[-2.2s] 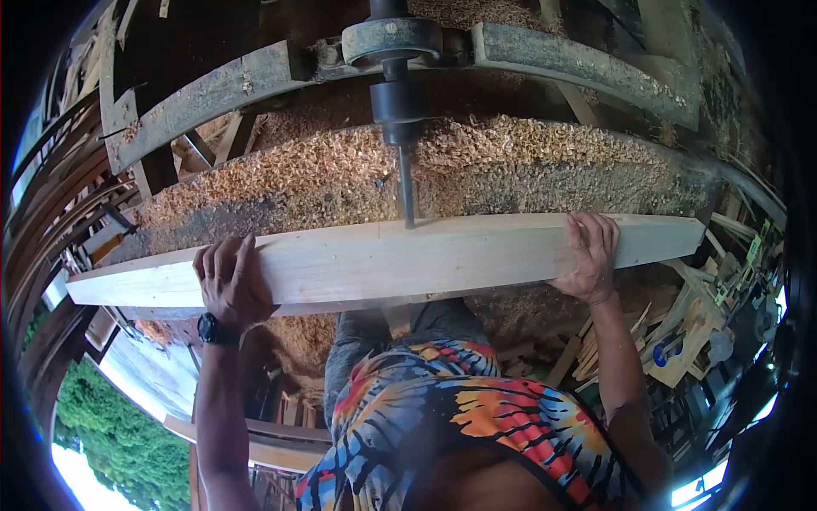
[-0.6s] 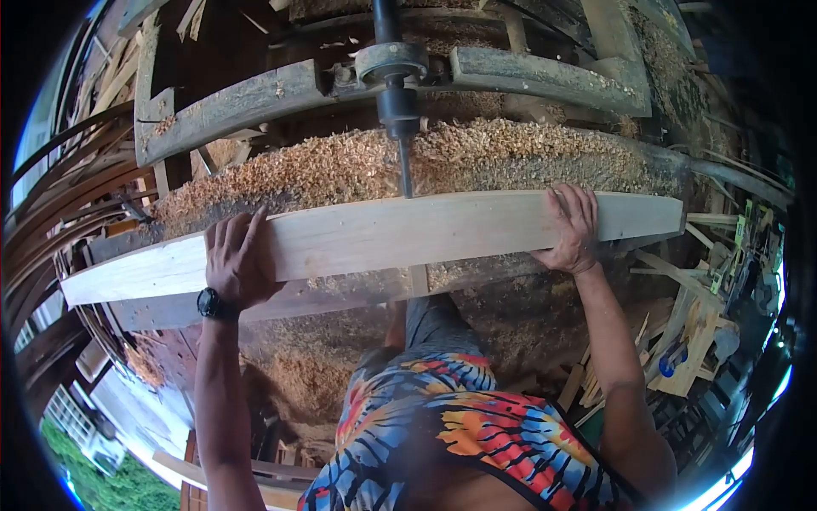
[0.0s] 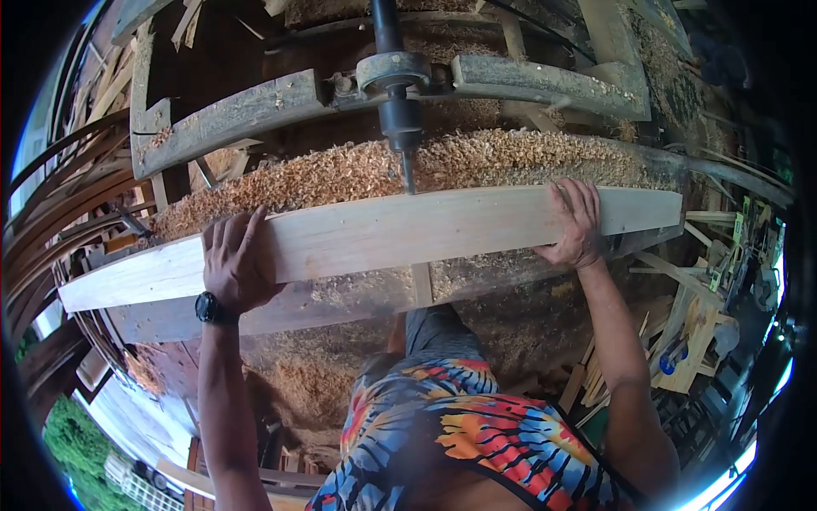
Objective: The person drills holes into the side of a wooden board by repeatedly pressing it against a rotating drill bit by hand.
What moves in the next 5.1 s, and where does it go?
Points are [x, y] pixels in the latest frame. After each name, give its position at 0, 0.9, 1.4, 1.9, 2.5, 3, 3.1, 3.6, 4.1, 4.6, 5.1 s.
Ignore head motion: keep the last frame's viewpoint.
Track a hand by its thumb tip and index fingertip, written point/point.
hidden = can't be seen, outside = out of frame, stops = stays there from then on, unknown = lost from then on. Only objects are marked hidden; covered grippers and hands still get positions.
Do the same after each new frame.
long pale wooden board: [391, 233] [401, 219] [405, 275] [416, 265] [420, 258] [411, 255] [412, 254] [408, 250] [402, 236] [401, 221] [410, 213]
left hand: [280, 268]/[264, 205] [283, 266]/[262, 194] [299, 308]/[276, 242] [303, 297]/[282, 235] [297, 295]/[278, 230] [295, 293]/[278, 228] [296, 292]/[279, 228] [296, 290]/[277, 224] [297, 281]/[273, 212] [290, 268]/[270, 199] [287, 265]/[270, 195]
right hand: [535, 238]/[552, 182] [538, 231]/[558, 165] [533, 286]/[556, 231] [538, 275]/[557, 222] [543, 267]/[554, 213] [541, 262]/[554, 210] [541, 262]/[554, 209] [541, 253]/[555, 199] [542, 239]/[555, 182] [544, 226]/[554, 166] [546, 218]/[552, 156]

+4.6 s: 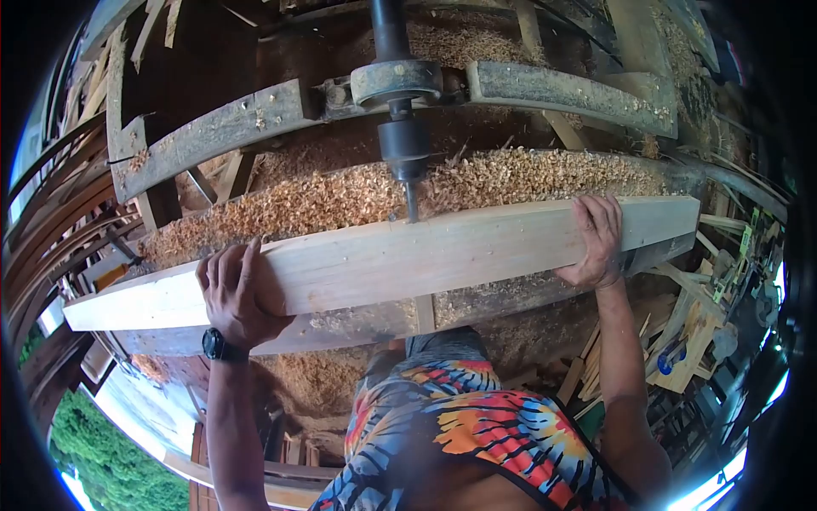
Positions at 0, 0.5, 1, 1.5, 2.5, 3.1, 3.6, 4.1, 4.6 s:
long pale wooden board: [403, 259] [414, 252] [419, 309] [419, 301] [415, 294] [415, 293] [416, 292] [427, 289] [430, 281]
left hand: [287, 301]/[258, 238] [283, 298]/[257, 234] [302, 330]/[281, 282] [310, 326]/[289, 280] [306, 322]/[286, 271] [304, 322]/[283, 269] [306, 320]/[286, 269] [310, 321]/[287, 269] [314, 320]/[287, 267]
right hand: [557, 257]/[576, 197] [560, 249]/[575, 187] [548, 307]/[571, 261] [557, 296]/[576, 248] [562, 286]/[577, 233] [562, 285]/[578, 232] [562, 283]/[578, 230] [565, 278]/[581, 224] [573, 265]/[585, 210]

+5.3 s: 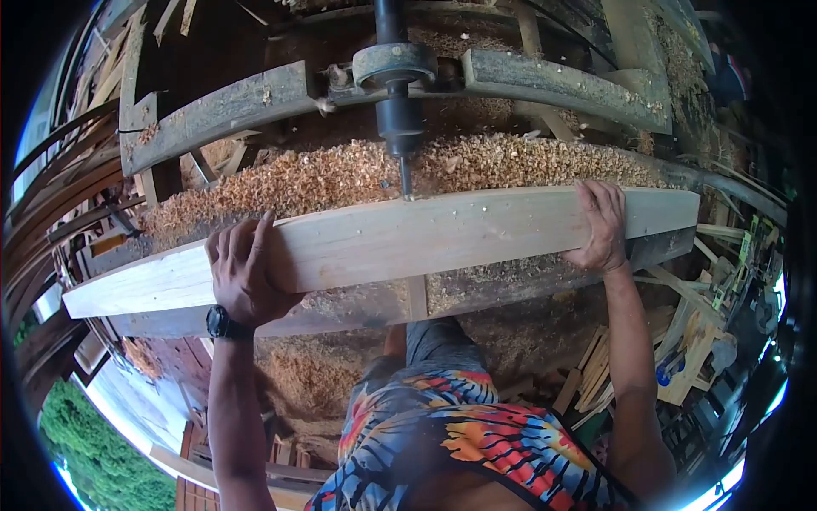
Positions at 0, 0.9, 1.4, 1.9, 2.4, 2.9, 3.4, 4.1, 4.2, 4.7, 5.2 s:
long pale wooden board: [406, 238] [413, 230] [414, 256] [412, 257] [408, 281] [403, 275] [399, 273] [394, 271] [393, 271] [396, 265] [391, 262]
left hand: [303, 279]/[273, 208] [299, 277]/[270, 208] [300, 293]/[274, 230] [298, 291]/[278, 231] [295, 308]/[281, 252] [287, 303]/[274, 244] [285, 300]/[275, 238] [283, 299]/[273, 235] [281, 300]/[273, 236] [283, 294]/[275, 231] [281, 295]/[271, 224]
right hand: [567, 241]/[578, 179] [562, 235]/[583, 171] [562, 259]/[579, 201] [562, 263]/[578, 204] [554, 290]/[572, 235] [555, 282]/[569, 227] [553, 280]/[567, 224] [551, 278]/[567, 222] [551, 277]/[567, 221] [552, 272]/[569, 216] [551, 268]/[569, 210]

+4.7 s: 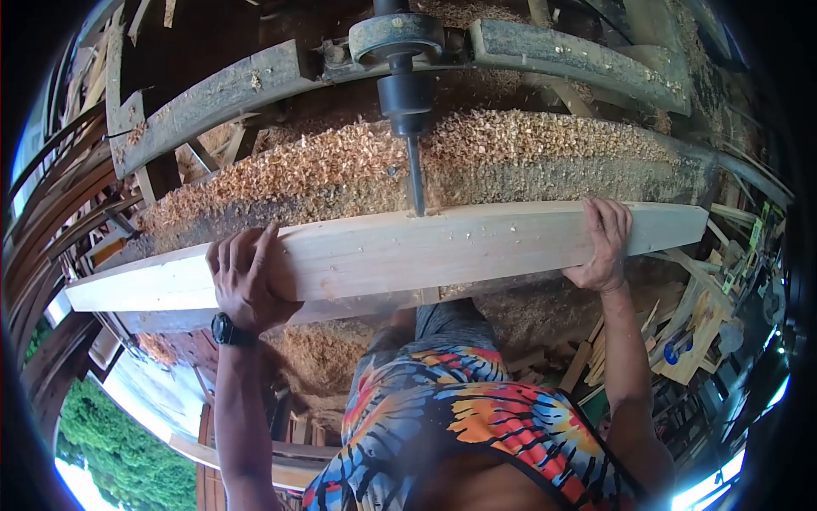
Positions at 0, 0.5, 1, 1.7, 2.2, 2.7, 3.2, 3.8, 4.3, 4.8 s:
long pale wooden board: [406, 252] [401, 248] [392, 238] [411, 213] [423, 215] [425, 276] [421, 260] [428, 209] [423, 264] [418, 214]
left hand: [289, 284]/[277, 223] [287, 285]/[271, 216] [283, 271]/[268, 208] [283, 259]/[262, 186] [291, 267]/[260, 197] [306, 301]/[284, 244] [297, 292]/[280, 230] [284, 262]/[261, 187] [300, 294]/[285, 232] [291, 260]/[268, 187]
right hand: [567, 254]/[587, 198] [567, 251]/[587, 192] [567, 244]/[589, 181] [581, 222]/[594, 154] [579, 222]/[598, 159] [557, 284]/[596, 233] [562, 269]/[593, 218] [578, 223]/[594, 152] [563, 274]/[590, 220] [576, 224]/[595, 156]

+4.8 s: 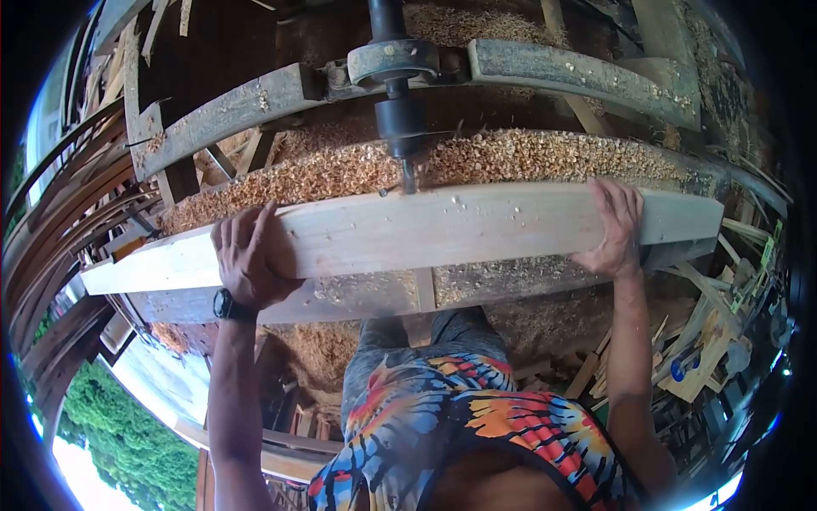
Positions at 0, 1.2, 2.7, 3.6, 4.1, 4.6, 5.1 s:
long pale wooden board: [412, 230] [422, 238] [400, 227] [406, 232] [400, 270] [398, 232] [396, 253]
left hand: [297, 266]/[276, 201] [303, 271]/[280, 208] [287, 264]/[265, 199] [285, 269]/[267, 204] [285, 291]/[275, 234] [279, 268]/[260, 202] [280, 281]/[267, 221]
right hand: [572, 242]/[592, 175] [575, 249]/[592, 188] [573, 240]/[572, 174] [570, 248]/[572, 184] [557, 290]/[563, 233] [567, 247]/[566, 179] [561, 273]/[561, 210]

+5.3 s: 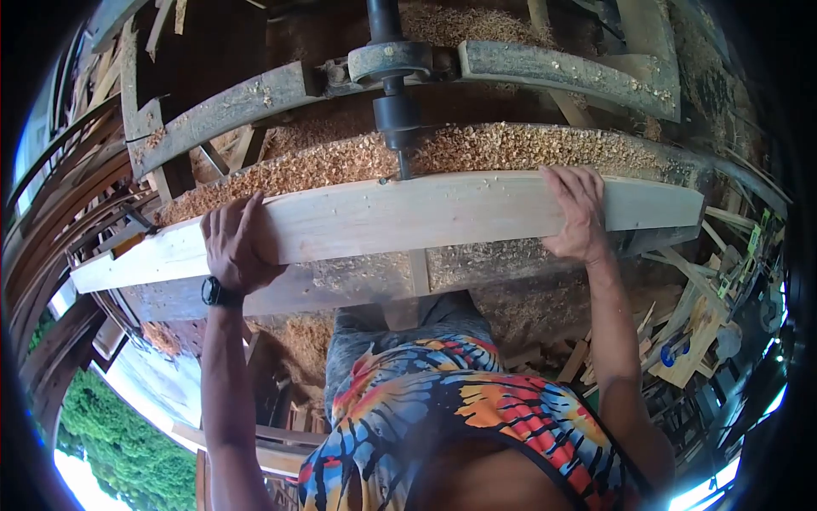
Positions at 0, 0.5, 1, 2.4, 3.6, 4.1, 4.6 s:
long pale wooden board: [393, 217] [376, 218] [355, 222] [353, 223] [363, 222] stops
left hand: [277, 255]/[261, 191] [270, 266]/[244, 199] [231, 267]/[209, 205] [142, 266]/[131, 291] [129, 253]/[131, 285] [136, 254]/[135, 266] [128, 254]/[133, 288]
right hand: [550, 226]/[546, 164] [571, 184]/[622, 203] [589, 171]/[625, 185] [635, 159]/[655, 190] [618, 156]/[647, 202] [608, 162]/[634, 199] [609, 156]/[634, 194]

